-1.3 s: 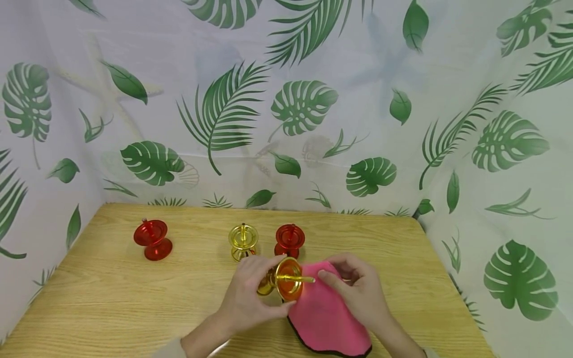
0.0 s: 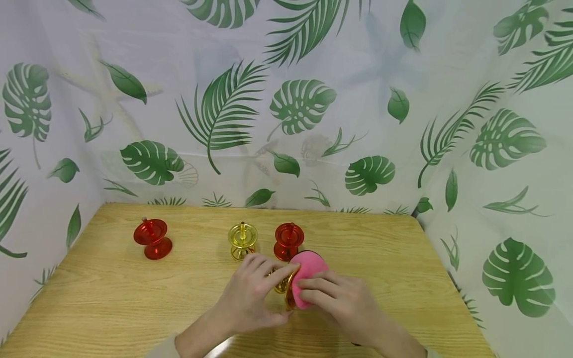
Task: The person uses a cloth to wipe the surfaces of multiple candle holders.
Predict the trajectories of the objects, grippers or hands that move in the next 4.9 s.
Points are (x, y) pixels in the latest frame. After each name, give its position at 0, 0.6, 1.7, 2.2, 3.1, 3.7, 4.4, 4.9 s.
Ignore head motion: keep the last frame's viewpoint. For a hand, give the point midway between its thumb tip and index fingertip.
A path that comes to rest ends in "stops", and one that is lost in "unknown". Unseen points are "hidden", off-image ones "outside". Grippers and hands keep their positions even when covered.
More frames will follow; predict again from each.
pink cloth with black edging: (310, 279) (317, 302) (308, 284) (320, 306) (315, 314) (310, 319) (318, 315) (319, 317)
right hand: (309, 290) (315, 290) (305, 287) (321, 289) (310, 283) (302, 278) (320, 277) (319, 274)

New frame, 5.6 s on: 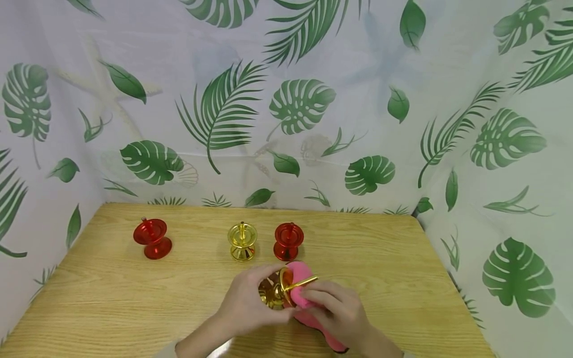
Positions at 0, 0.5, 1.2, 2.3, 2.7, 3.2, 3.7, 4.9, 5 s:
gold candle holder: (278, 290) (282, 290) (280, 287) (275, 281) (283, 284) stops
pink cloth with black edging: (306, 303) (310, 319) (319, 314) (315, 307) (315, 311) (318, 308) (316, 307) stops
left hand: (300, 280) (301, 279) (300, 278) (294, 262) (301, 264) stops
right hand: (309, 291) (307, 286) (324, 275) (324, 277) (319, 276) (323, 270) (310, 271) stops

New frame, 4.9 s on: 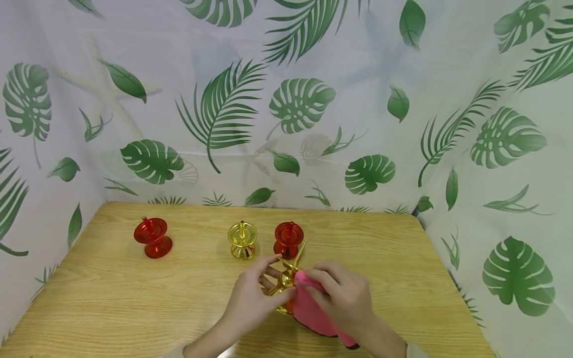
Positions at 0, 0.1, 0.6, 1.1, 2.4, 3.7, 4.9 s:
gold candle holder: (286, 281) (285, 281) (282, 270) (290, 281) (295, 305) (291, 303) (299, 308)
pink cloth with black edging: (314, 307) (313, 308) (315, 315) (322, 305) (310, 283) (310, 279) (328, 316)
left hand: (298, 265) (298, 264) (295, 256) (301, 273) (307, 295) stops
right hand: (311, 271) (311, 271) (319, 277) (331, 259) (319, 295) (311, 291) (309, 275)

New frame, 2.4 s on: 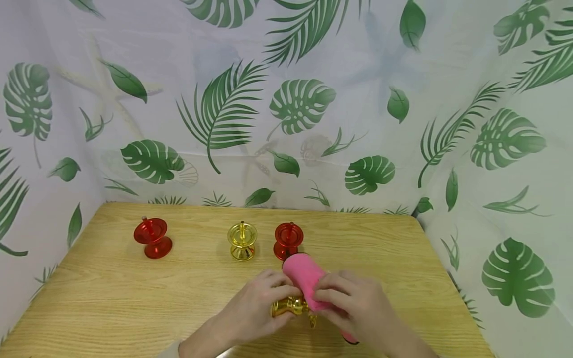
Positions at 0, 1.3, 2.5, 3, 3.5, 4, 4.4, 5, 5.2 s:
gold candle holder: (295, 305) (290, 303) (298, 309) (290, 298) (290, 297) (291, 294) (282, 275) (284, 271) (286, 272)
pink cloth with black edging: (310, 283) (310, 279) (328, 317) (315, 275) (309, 276) (326, 297) (320, 298) (307, 304) (309, 304)
left hand: (306, 295) (306, 293) (307, 297) (303, 289) (301, 288) (301, 286) (295, 269) (295, 255) (295, 256)
right hand: (319, 295) (311, 291) (309, 275) (311, 297) (313, 289) (339, 253) (338, 251) (331, 256) (331, 255)

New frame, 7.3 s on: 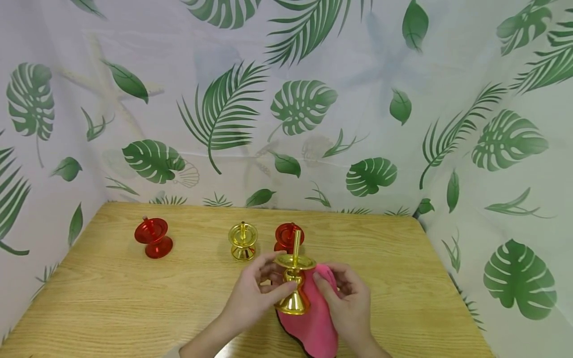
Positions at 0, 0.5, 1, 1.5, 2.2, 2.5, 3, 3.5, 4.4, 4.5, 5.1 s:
gold candle holder: (294, 279) (291, 279) (290, 278) (290, 283) (238, 262) (216, 253) (203, 247) (201, 241) stops
pink cloth with black edging: (315, 315) (318, 311) (317, 303) (318, 316) (333, 304) (338, 304) stops
left hand: (300, 260) (298, 262) (296, 262) (296, 265) (249, 251) (229, 244) (215, 238) (213, 234) (178, 248) (170, 248) (168, 230)
right hand: (323, 265) (318, 270) (312, 281) (323, 267) (346, 259) stops

